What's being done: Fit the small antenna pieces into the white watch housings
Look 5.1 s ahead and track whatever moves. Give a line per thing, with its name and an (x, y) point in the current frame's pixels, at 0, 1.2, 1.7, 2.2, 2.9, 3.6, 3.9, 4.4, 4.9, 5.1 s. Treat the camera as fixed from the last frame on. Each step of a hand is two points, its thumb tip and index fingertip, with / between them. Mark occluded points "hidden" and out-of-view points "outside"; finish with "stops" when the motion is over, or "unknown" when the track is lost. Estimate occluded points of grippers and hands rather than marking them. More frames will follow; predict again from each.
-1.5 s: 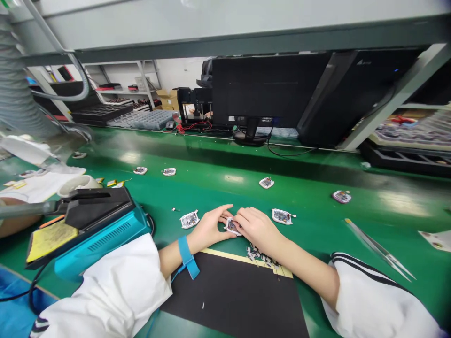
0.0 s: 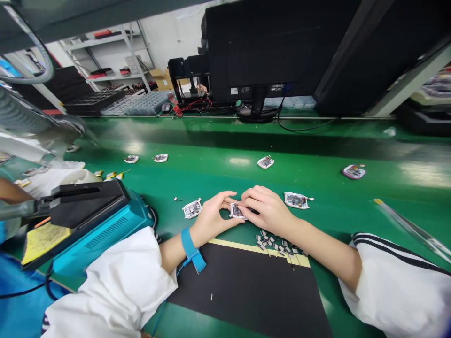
white watch housing: (237, 210) (236, 207) (215, 165) (198, 166) stops
white watch housing: (265, 162) hidden (260, 168) (260, 211) (252, 211) (242, 209) (241, 207) (233, 215) (233, 213) (237, 207)
left hand: (245, 222)/(237, 195) (239, 216)/(236, 187) (225, 165)/(222, 159) (266, 245)/(267, 248) (257, 233)/(261, 233) (236, 209)/(241, 206) (234, 206)/(240, 207) (237, 212)/(239, 207) (237, 211)/(241, 209) (236, 208)/(241, 206)
right hand: (241, 207)/(241, 209) (254, 178)/(245, 175) (258, 168)/(260, 164) (259, 215)/(256, 201) (264, 210)/(259, 211) (247, 218)/(242, 205) (247, 215)/(243, 208) unknown

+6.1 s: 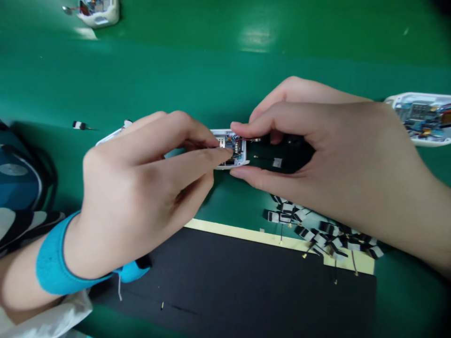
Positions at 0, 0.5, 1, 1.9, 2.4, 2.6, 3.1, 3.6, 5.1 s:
white watch housing: (227, 149) (228, 148) (228, 147) (228, 148) (227, 147) (227, 147) (229, 146) (216, 150) (199, 143)
left hand: (225, 161)/(226, 154) (228, 158)/(226, 157) (228, 155)/(233, 151) (222, 156)/(228, 149) (218, 162)/(237, 157) (217, 163)/(242, 160) (223, 166)/(234, 158) (208, 166)/(226, 161) (202, 173)/(225, 140)
right hand: (240, 164)/(239, 138) (239, 161)/(238, 139) (242, 160)/(240, 139) (239, 162)/(238, 141) (241, 166)/(237, 147) (241, 165)/(237, 146) (256, 153)/(242, 125) (293, 145)/(264, 128) unknown

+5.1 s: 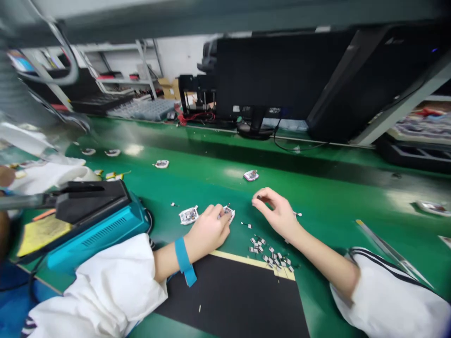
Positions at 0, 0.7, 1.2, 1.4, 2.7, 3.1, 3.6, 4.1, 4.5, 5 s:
white watch housing: (228, 214) (226, 213) (228, 214) (229, 217) (229, 216) (231, 218) (232, 219) (212, 185) (201, 173) (199, 169)
purple and white watch housing: (251, 176) (251, 176) (251, 176) (251, 176) (251, 176) (251, 176) (251, 176) (251, 176) (237, 181) (247, 215)
left hand: (229, 223)/(235, 214) (221, 221)/(227, 195) (229, 224)/(228, 196) (229, 226)/(229, 196) (231, 224)/(229, 203) (235, 227)/(229, 202) (233, 227)/(229, 203) (215, 190)/(209, 175) (202, 169)/(200, 165) (256, 233)/(250, 232)
right hand: (251, 201)/(254, 205) (227, 214)/(229, 215) (232, 214)/(232, 213) (230, 213)/(234, 217) (233, 212)/(231, 214) (232, 211)/(232, 213) (230, 216)/(231, 216) (227, 173)/(225, 164) (230, 179)/(232, 176) (234, 205)/(235, 203)

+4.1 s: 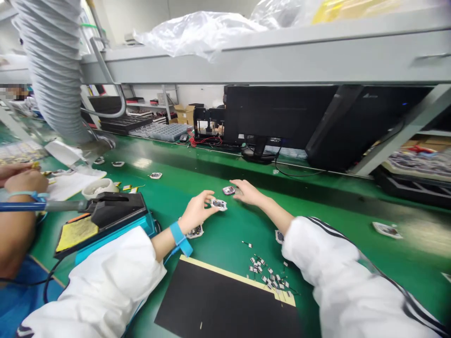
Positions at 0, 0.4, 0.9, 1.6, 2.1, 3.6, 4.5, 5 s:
white watch housing: (218, 204) (208, 192) (204, 190) stops
purple and white watch housing: (229, 190) (242, 203) (252, 234) (249, 216) (249, 214) (244, 218) (242, 226) (240, 231)
left hand: (221, 209)/(216, 194) (209, 188)/(207, 185) (257, 255)/(252, 253) (233, 252)/(237, 250) (232, 251)/(239, 250) (237, 235)/(239, 231) stops
right hand: (232, 194)/(230, 185) (234, 200)/(236, 196) (237, 225)/(238, 223) (240, 236)/(237, 222) (241, 236)/(238, 223) (242, 232)/(241, 232) (241, 237)/(238, 227) (240, 238)/(240, 228)

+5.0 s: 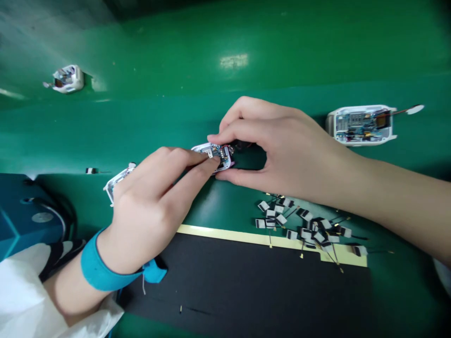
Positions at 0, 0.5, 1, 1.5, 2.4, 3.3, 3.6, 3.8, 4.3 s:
purple and white watch housing: (214, 157) (215, 156) (215, 156) (215, 156) (205, 160) (208, 163) (209, 159) (198, 165) (204, 172)
left hand: (204, 176)/(218, 162) (211, 172)/(213, 165) (212, 174)/(213, 165) (210, 176)/(213, 164) (205, 179)/(214, 166) (205, 179)/(214, 171) (209, 182)/(216, 168) (198, 186)/(208, 147) (210, 187)/(199, 123)
right hand: (218, 172)/(213, 149) (220, 170)/(217, 150) (220, 170)/(217, 147) (220, 169)/(216, 147) (223, 158)/(221, 162) (218, 158)/(242, 166) (215, 156)/(239, 166) (252, 114)/(256, 124) (219, 176)/(219, 165)

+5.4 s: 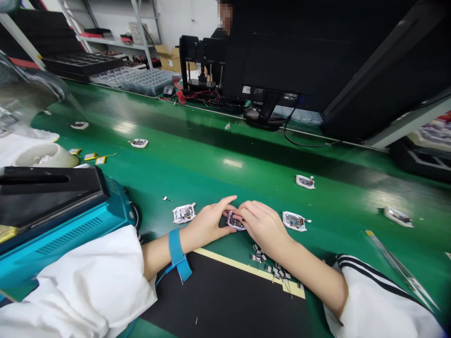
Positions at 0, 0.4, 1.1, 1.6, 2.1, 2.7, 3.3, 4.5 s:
purple and white watch housing: (236, 221) (235, 220) (236, 217) (236, 216) (234, 216) (235, 217) (234, 217) (227, 168)
white watch housing: (305, 181) (305, 181) (305, 181) (305, 181) (305, 181) (305, 181) (305, 181) (277, 174)
left hand: (235, 229)/(240, 198) (234, 229)/(238, 197) (237, 227)/(236, 197) (237, 226)/(233, 197) (238, 227)/(234, 197) (237, 226)/(233, 197) (237, 229)/(234, 199) (236, 164)/(233, 158)
right hand: (239, 215)/(237, 215) (237, 213)/(236, 216) (236, 212)/(235, 213) (240, 210)/(236, 209) (237, 209)/(237, 213) (242, 217)/(236, 211) (234, 211)/(235, 213) (269, 173)/(273, 171)

